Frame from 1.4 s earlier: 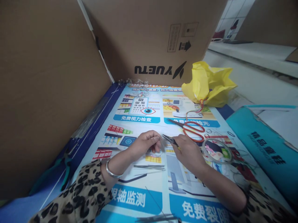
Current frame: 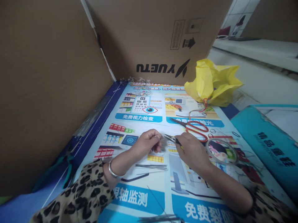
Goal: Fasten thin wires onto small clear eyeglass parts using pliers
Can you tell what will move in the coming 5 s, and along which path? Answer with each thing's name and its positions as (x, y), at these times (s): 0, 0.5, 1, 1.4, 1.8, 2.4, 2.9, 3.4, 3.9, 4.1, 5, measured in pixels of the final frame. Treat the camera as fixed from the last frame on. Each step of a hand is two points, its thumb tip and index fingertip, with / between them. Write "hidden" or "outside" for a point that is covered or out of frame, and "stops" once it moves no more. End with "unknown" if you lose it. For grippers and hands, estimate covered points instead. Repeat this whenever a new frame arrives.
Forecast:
yellow-handled needle-nose pliers: (176, 141) (174, 141) (174, 141) (176, 140) (177, 138) (176, 139) (178, 139) (170, 134) (168, 134) (167, 135) (169, 132)
thin round wire rim: (160, 143) (162, 144) (162, 145) (160, 136) (160, 135) (160, 135) (158, 136) (155, 134) (155, 134) (156, 135) (152, 137)
left hand: (163, 135)/(162, 140) (164, 137)/(162, 142) (164, 138)/(163, 142) (164, 136)/(161, 136) (162, 135)/(160, 134) (158, 133)/(157, 134) (156, 132)/(155, 133) (154, 130)/(154, 132) (156, 132)/(155, 135) (157, 133)/(155, 135) (150, 133)/(151, 129)
right hand: (177, 142)/(175, 140) (178, 142)/(174, 139) (177, 143)/(175, 141) (178, 141)/(177, 141) (178, 140)/(177, 140) (178, 142)/(177, 141) (177, 141)/(175, 139) (169, 135)/(168, 136) (166, 135)/(164, 136) (166, 136)/(165, 137) (168, 134)/(170, 131)

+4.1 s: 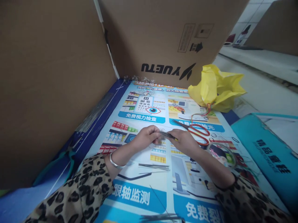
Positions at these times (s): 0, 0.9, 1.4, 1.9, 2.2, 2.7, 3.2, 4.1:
yellow-handled needle-nose pliers: (170, 136) (172, 133) (166, 131) (170, 136) (164, 144) (162, 146) (163, 142) (163, 142)
thin round wire rim: (161, 136) (155, 137) stops
left hand: (162, 134)/(159, 136) (154, 133)/(155, 129) (155, 135)/(160, 136) (154, 139)/(159, 138) (153, 140)/(159, 138) (152, 141)/(156, 136) (154, 136)/(157, 127) (154, 134)/(156, 127)
right hand: (169, 137)/(167, 138) (171, 136)/(173, 133) (167, 134)/(170, 132) (171, 139)/(168, 137) (168, 145)/(159, 142) (168, 146)/(161, 144) (167, 143)/(161, 138) (165, 143)/(159, 137)

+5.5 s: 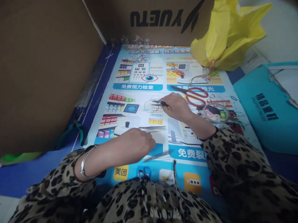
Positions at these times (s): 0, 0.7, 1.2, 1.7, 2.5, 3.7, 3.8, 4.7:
yellow-handled needle-nose pliers: (163, 104) (163, 105) (162, 106) (162, 106) (162, 106) (162, 106) (162, 106) (170, 103)
left hand: (144, 145)/(145, 149) (141, 149)/(143, 155) (142, 147)/(143, 151) (138, 126)/(139, 128) (144, 125)/(145, 127) (149, 131)/(147, 131) (149, 131)/(147, 130) (158, 100)/(160, 105)
right hand: (164, 105)/(160, 102) (163, 107)/(159, 104) (163, 107)/(158, 104) (163, 107)/(158, 104) (163, 107)/(159, 104) (163, 107)/(158, 105) (163, 107)/(159, 105) (166, 106)/(168, 108)

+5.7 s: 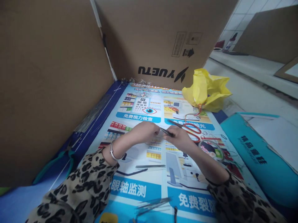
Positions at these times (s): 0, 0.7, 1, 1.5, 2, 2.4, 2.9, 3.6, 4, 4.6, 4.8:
yellow-handled needle-nose pliers: (169, 134) (171, 130) (173, 133) (174, 132) (174, 131) (174, 131) (175, 129) (169, 131) (172, 130) stops
short thin wire piece: hidden hidden (161, 131) (163, 130) (163, 130) (164, 129) (160, 125) (159, 127) (162, 131) stops
left hand: (155, 133)/(154, 136) (156, 130)/(157, 133) (158, 129)/(159, 130) (160, 128)/(160, 129) (162, 129)/(160, 130) (162, 129)/(163, 129) (157, 121)/(154, 123) (159, 123)/(155, 125) (162, 129)/(161, 131) stops
right hand: (165, 137)/(167, 139) (164, 135)/(165, 135) (164, 133)/(166, 133) (167, 131)/(168, 131) (167, 131)/(169, 130) (166, 131)/(168, 130) (168, 126)/(165, 129) (169, 130)/(169, 130) (165, 131)/(165, 133) stops

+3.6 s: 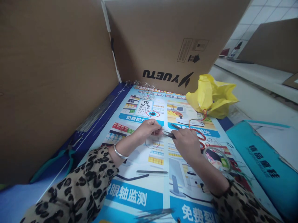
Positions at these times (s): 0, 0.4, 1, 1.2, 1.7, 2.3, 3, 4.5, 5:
yellow-handled needle-nose pliers: (172, 136) (176, 135) (176, 135) (176, 135) (179, 132) (172, 137) (171, 139) (170, 142) (171, 138)
left hand: (162, 126)/(159, 128) (166, 133)/(164, 135) (165, 131)/(164, 133) (166, 131)/(164, 134) (159, 124)/(157, 126) (161, 126)/(158, 127) (162, 128)/(159, 129) (163, 131)/(165, 135) (159, 128)/(156, 131)
right hand: (173, 135)/(173, 135) (168, 135)/(168, 137) (168, 136)/(169, 139) (168, 136)/(169, 139) (171, 132)/(169, 136) (175, 135)/(175, 136) (172, 136)/(173, 136) (169, 142)/(172, 145) (172, 137)/(170, 136)

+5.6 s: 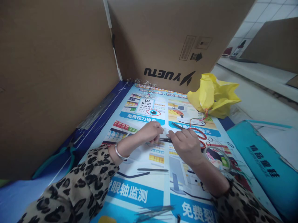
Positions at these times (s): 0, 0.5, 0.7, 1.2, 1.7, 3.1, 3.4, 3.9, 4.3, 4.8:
yellow-handled needle-nose pliers: (169, 140) (169, 141) (170, 141) (170, 140) (169, 141) (173, 136) (173, 137) (173, 137) (175, 135) (175, 135)
thin round wire rim: (154, 141) (154, 141) (154, 141) hidden hidden (152, 139) (151, 139) (155, 134) (160, 135) (162, 137)
left hand: (164, 130)/(161, 134) (164, 131)/(161, 135) (164, 131)/(162, 134) (165, 132)/(164, 132) (163, 136)/(162, 135) (157, 131)/(155, 132) (154, 130)/(155, 131) (154, 129)/(154, 129) (159, 127)/(159, 128) (161, 130)/(163, 133)
right hand: (172, 137)/(170, 133) (172, 137)/(169, 134) (171, 137)/(170, 133) (173, 142)/(173, 143) (172, 143)/(172, 144) (180, 137)/(178, 137) (179, 138)/(177, 139) (174, 138)/(174, 138) (172, 135)/(175, 137) (172, 134)/(175, 137)

